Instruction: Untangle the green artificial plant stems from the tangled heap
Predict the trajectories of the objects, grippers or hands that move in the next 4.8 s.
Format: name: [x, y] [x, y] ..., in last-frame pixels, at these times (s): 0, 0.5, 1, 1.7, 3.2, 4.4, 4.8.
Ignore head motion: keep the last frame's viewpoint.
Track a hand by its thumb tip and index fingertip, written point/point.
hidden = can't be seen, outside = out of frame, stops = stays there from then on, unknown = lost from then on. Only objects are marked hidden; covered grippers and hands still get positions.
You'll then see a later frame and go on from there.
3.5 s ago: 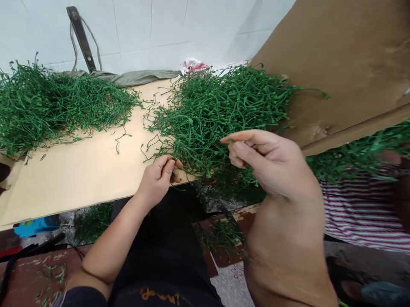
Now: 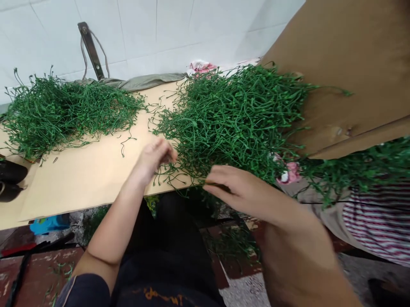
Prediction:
small bunch of green artificial stems: hidden hidden hidden [211, 135] [290, 144] [238, 143] [256, 132]
left hand: [166, 140]/[165, 148] [204, 198]/[217, 192] [163, 162]/[166, 157] [176, 144]/[173, 151] [175, 161]/[172, 174] [167, 158]/[168, 169] [205, 193]/[205, 193]
right hand: [203, 191]/[211, 198] [192, 126]/[198, 126] [216, 96]/[210, 102] [236, 127]/[230, 124] [281, 102]/[274, 119] [220, 133]/[215, 149] [234, 123]/[233, 142]

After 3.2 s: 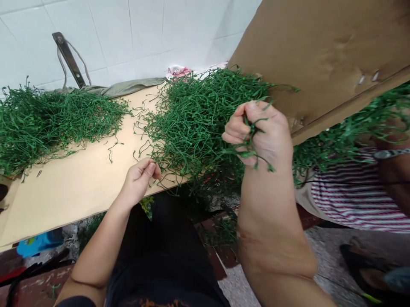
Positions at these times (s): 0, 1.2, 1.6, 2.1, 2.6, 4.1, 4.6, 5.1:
small bunch of green artificial stems: [254, 138] [214, 140] [226, 130] [217, 137] [294, 108] [219, 152] [273, 146] hidden
left hand: [159, 164]/[159, 176] [152, 161]/[156, 171] [192, 191]/[192, 191] [203, 169]/[201, 183] [208, 195]/[200, 214] [187, 165]/[190, 175] [215, 209]/[202, 217] [204, 192]/[198, 170]
right hand: [240, 103]/[239, 118] [197, 133]/[195, 148] [207, 124]/[210, 141] [205, 120]/[201, 144] [300, 75]/[274, 119] [201, 143]/[206, 155] [244, 130]/[242, 140] [193, 165]/[184, 153]

